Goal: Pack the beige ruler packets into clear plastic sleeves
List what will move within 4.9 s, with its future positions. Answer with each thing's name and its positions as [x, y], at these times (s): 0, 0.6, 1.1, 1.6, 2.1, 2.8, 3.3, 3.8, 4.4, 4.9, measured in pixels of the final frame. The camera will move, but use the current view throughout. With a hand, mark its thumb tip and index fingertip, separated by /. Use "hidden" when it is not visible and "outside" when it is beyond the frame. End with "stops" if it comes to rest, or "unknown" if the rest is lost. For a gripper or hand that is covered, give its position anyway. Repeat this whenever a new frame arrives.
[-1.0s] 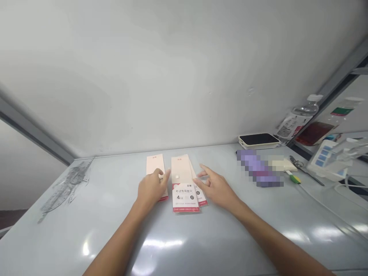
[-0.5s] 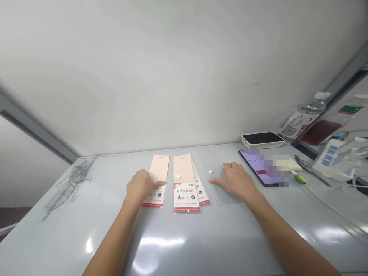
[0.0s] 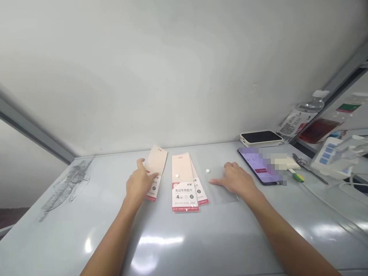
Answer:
beige ruler packet card: [154, 172] [172, 167] [191, 179] [181, 176] [177, 175] [169, 170] [182, 178] [184, 180] [183, 182] [181, 183]
clear plastic sleeve: [219, 178] [217, 170] [212, 172] [209, 181] [206, 177] [201, 179] [204, 178] [202, 177] [201, 184] [195, 181]
left hand: [156, 172]/[144, 162] [171, 171]/[168, 172] [186, 186]/[180, 195] [180, 177]/[179, 179] [174, 172]/[177, 172] [168, 172]/[170, 169] [180, 179]/[183, 183] [170, 172]/[178, 186] [174, 171]/[171, 181] [173, 171]/[176, 175]
right hand: [212, 179]/[224, 174] [215, 167]/[225, 173] [211, 180]/[212, 186] [205, 184]/[210, 185] [205, 181]/[198, 160] [202, 186]/[196, 161] [205, 180]/[202, 157] [202, 177]/[192, 171] [195, 184]/[186, 182] [193, 185]/[185, 182]

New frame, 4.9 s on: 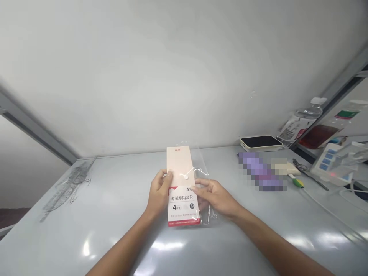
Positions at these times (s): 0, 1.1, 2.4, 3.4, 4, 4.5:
beige ruler packet card: [182, 186] [188, 179] [191, 179] [197, 173] [195, 175] [191, 179]
clear plastic sleeve: [195, 184] [193, 177] [194, 177] [200, 174] [196, 174] [191, 179]
left hand: [174, 174]/[176, 177] [176, 178]/[171, 189] [179, 186]/[177, 195] [185, 185]/[186, 192] [185, 187]/[176, 198] [187, 191]/[183, 197]
right hand: [194, 188]/[185, 185] [197, 184]/[188, 185] [194, 192]/[191, 195] [200, 179]/[192, 179] [198, 181]/[195, 184] [194, 189]/[190, 189]

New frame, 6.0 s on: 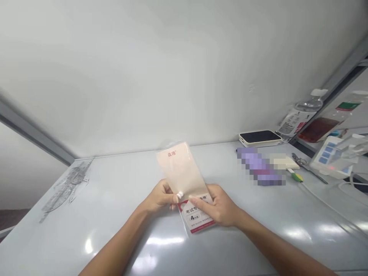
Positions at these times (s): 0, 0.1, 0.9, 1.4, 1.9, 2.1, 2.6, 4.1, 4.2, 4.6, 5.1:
beige ruler packet card: [186, 188] [187, 185] [183, 179] [182, 183] [181, 183] [182, 182] [194, 186] [193, 199] [192, 199] [192, 189] [195, 185]
clear plastic sleeve: [186, 188] [187, 185] [183, 179] [181, 183] [181, 183] [181, 182] [194, 187] [193, 199] [192, 199] [191, 188] [195, 183]
left hand: [182, 199]/[181, 201] [183, 193]/[183, 196] [178, 176]/[172, 186] [177, 179]/[168, 191] [180, 186]/[172, 193] [175, 186]/[173, 194] [183, 186]/[185, 180] [182, 194]/[186, 198] [181, 194]/[185, 198] [177, 181]/[174, 170] [181, 178]/[183, 180]
right hand: [194, 200]/[185, 202] [193, 198]/[185, 201] [191, 189]/[193, 193] [192, 191]/[201, 200] [192, 197]/[202, 208] [193, 190]/[201, 199] [192, 187]/[187, 188] [195, 198]/[189, 202] [194, 198]/[188, 203] [191, 194]/[186, 194] [193, 182]/[189, 191]

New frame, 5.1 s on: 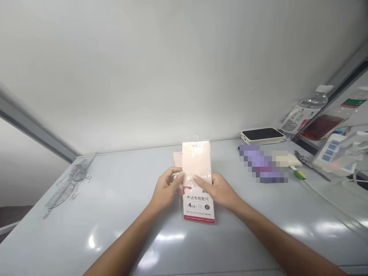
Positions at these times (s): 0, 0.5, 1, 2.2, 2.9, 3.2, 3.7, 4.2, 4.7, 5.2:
beige ruler packet card: [197, 182] [176, 175] [155, 177] stops
beige ruler packet card: [178, 162] [178, 162] [178, 162] [196, 182] [195, 186] [195, 189] [193, 191] [195, 189] [194, 190] [192, 191]
clear plastic sleeve: [198, 179] [208, 172] [219, 175] stops
clear plastic sleeve: [178, 162] [178, 162] [178, 162] [196, 182] [196, 185] [195, 188] [193, 190] [195, 188] [194, 188] [191, 190]
left hand: [183, 175]/[185, 176] [166, 164]/[167, 170] [146, 171]/[145, 174] [186, 180]/[179, 187] [183, 185]/[186, 182] [183, 189]/[187, 187] [183, 188]/[184, 193] [185, 187]/[188, 190] [183, 189]/[186, 193] [184, 188]/[184, 194]
right hand: [196, 179]/[191, 187] [204, 167]/[204, 175] [214, 166]/[223, 155] [195, 179]/[192, 182] [196, 184]/[202, 194] [196, 186]/[202, 197] [194, 188]/[202, 200] [195, 185]/[198, 196] [194, 186]/[201, 198] [192, 188]/[197, 202]

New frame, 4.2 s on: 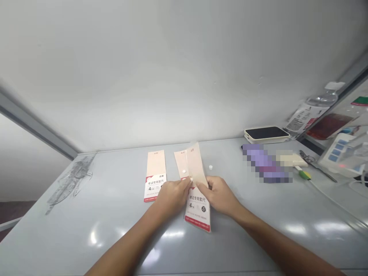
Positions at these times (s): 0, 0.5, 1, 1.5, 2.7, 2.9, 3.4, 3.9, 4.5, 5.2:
beige ruler packet card: [197, 188] [196, 189] [193, 190] [195, 184] [158, 170] [159, 169] [157, 173] stops
beige ruler packet card: [182, 166] [182, 166] [182, 166] [182, 166] [182, 166] [182, 166] [191, 175] [192, 175] [200, 181] [201, 185]
clear plastic sleeve: [197, 187] [196, 188] [193, 189] [196, 184] [220, 172] [223, 173] [226, 168] stops
clear plastic sleeve: [182, 166] [182, 166] [182, 166] [182, 166] [182, 166] [182, 166] [191, 175] [192, 175] [200, 180] [201, 184]
left hand: [187, 186]/[189, 189] [185, 187]/[188, 192] [186, 187]/[186, 193] [178, 177]/[179, 168] [148, 166]/[146, 167] [164, 164]/[158, 165] [188, 185]/[181, 189] [178, 181]/[177, 187] [187, 181]/[184, 186] [188, 184]/[188, 188]
right hand: [197, 184]/[200, 195] [196, 185]/[203, 197] [194, 187]/[199, 201] [195, 181]/[195, 190] [217, 163]/[222, 154] [217, 162]/[219, 152] [202, 175]/[197, 175] [201, 175]/[198, 163] [197, 186]/[197, 194] unknown

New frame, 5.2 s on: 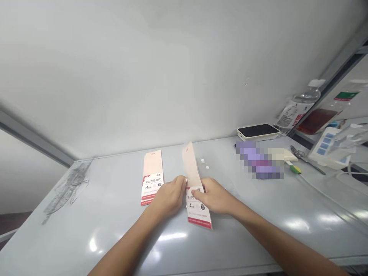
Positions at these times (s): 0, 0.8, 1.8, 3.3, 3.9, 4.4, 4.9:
beige ruler packet card: [195, 186] [195, 185] [193, 187] [194, 191] [191, 177] [191, 174] [168, 169]
clear plastic sleeve: [195, 185] [195, 185] [193, 186] [194, 190] [191, 177] [195, 172] [217, 171]
left hand: [183, 185]/[184, 190] [183, 186]/[184, 190] [183, 186]/[186, 195] [185, 188]/[187, 194] [177, 175]/[175, 170] [176, 173]/[178, 180] [159, 166]/[158, 174]

